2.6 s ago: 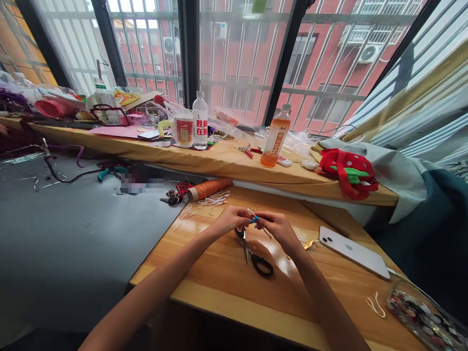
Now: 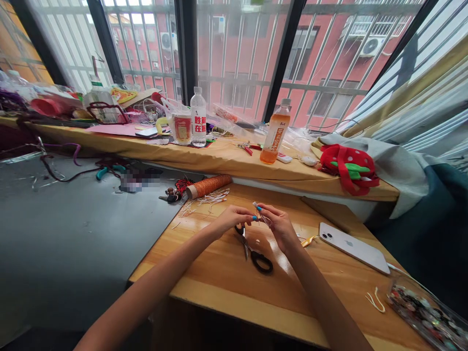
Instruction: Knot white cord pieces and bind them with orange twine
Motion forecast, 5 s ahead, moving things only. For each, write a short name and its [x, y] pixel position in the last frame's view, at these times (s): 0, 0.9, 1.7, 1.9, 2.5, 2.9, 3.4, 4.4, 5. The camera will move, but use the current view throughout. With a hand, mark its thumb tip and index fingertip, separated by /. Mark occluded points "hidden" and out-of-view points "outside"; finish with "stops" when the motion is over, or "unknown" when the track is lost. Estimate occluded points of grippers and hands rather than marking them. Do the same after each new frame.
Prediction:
knotted white cord piece: [260, 214] [254, 209] stops
left hand: [255, 219]/[258, 221] [252, 211]/[254, 211] [247, 209]/[248, 204] [246, 209]/[250, 207] [247, 210]/[251, 209] [247, 213]/[255, 210] [247, 210]/[250, 209] [246, 214]/[254, 210] [245, 214]/[253, 212]

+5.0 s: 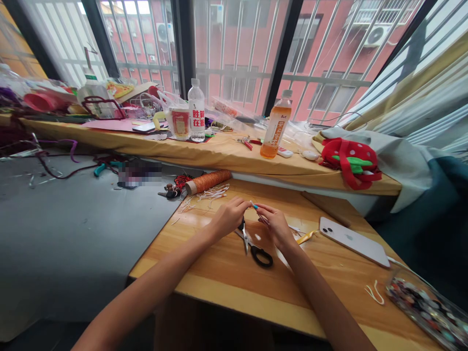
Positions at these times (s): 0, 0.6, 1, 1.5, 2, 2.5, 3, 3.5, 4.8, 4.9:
left hand: [245, 209]/[253, 207] [247, 211]/[253, 209] [247, 212]/[255, 210] [247, 211]/[254, 212] [248, 209]/[253, 207] [247, 209]/[252, 209] [249, 211]/[254, 207] [246, 216]/[250, 209] [243, 215]/[246, 214] [243, 215]/[245, 214]

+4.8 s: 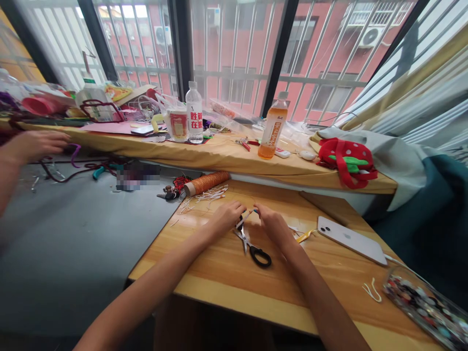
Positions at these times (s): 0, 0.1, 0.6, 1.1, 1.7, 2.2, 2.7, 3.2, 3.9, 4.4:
knotted white cord piece: [248, 214] [249, 213] [248, 207] [245, 211] [244, 213] [247, 205] stops
left hand: [241, 215]/[245, 214] [241, 215]/[243, 215] [241, 210]/[244, 210] [240, 209]/[241, 210] [239, 207]/[241, 208] [240, 202]/[244, 200] [245, 206]/[246, 202] [246, 206]/[246, 204] [239, 194]/[242, 197] [245, 203]/[247, 208]
right hand: [261, 214]/[252, 209] [261, 213]/[253, 211] [253, 211]/[253, 213] [252, 216]/[250, 223] [249, 219]/[248, 225] [243, 214]/[240, 212] [247, 213]/[242, 214] [247, 213]/[240, 211] [246, 214]/[244, 218] [246, 212]/[241, 217]

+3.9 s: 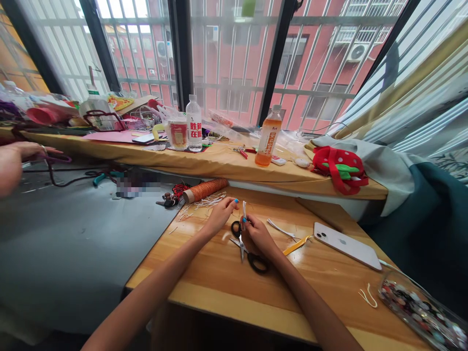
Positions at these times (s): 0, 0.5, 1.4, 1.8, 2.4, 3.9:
knotted white cord piece: [244, 211] [243, 210] [244, 210] [244, 220] [247, 213] [246, 228]
left hand: [236, 201]/[239, 203] [242, 209]/[244, 214] [240, 214]/[243, 217] [244, 219]/[242, 221] [246, 219]/[247, 220] [244, 224]/[245, 227]
right hand: [243, 220]/[241, 224] [243, 219]/[239, 223] [249, 215]/[247, 223] [248, 223]/[251, 232] [251, 217]/[254, 226] [252, 232]/[258, 239]

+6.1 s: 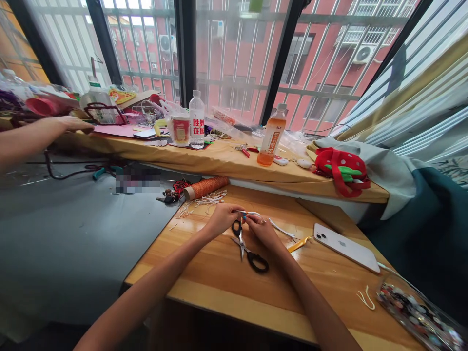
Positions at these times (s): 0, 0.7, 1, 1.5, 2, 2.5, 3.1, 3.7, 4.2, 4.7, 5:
knotted white cord piece: [252, 214] [244, 213] [259, 232] [247, 207] [244, 208] [258, 233] [246, 216] [255, 209] [258, 210] [248, 213] [249, 216]
left hand: [242, 214]/[248, 217] [236, 212]/[241, 215] [246, 226]/[253, 231] [236, 207]/[241, 209] [236, 207]/[240, 208] [245, 226]/[252, 230] [239, 216]/[244, 220] [242, 210]/[249, 213] [243, 215]/[247, 218] [246, 216]/[248, 217] [245, 214]/[248, 215]
right hand: [246, 218]/[241, 223] [248, 231]/[244, 234] [252, 214]/[248, 218] [241, 218]/[238, 226] [241, 217]/[237, 226] [255, 216]/[253, 223] [251, 224]/[248, 227] [252, 214]/[250, 221] [266, 205]/[263, 202] [251, 212]/[246, 214] [249, 215]/[244, 216]

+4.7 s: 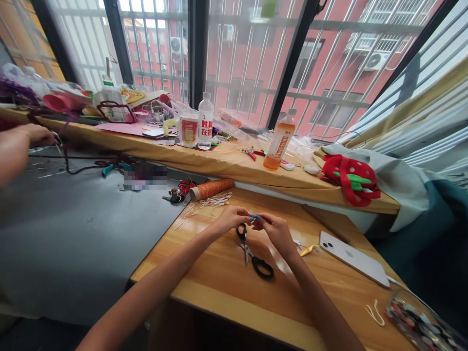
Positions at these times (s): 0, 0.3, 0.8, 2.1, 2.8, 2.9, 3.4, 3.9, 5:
left hand: [252, 220]/[253, 221] [251, 218]/[253, 219] [252, 222]/[254, 223] [254, 219]/[253, 218] [247, 214]/[253, 214] [243, 208]/[252, 214] [245, 212]/[250, 214] [246, 214]/[249, 215] [249, 220]/[248, 216]

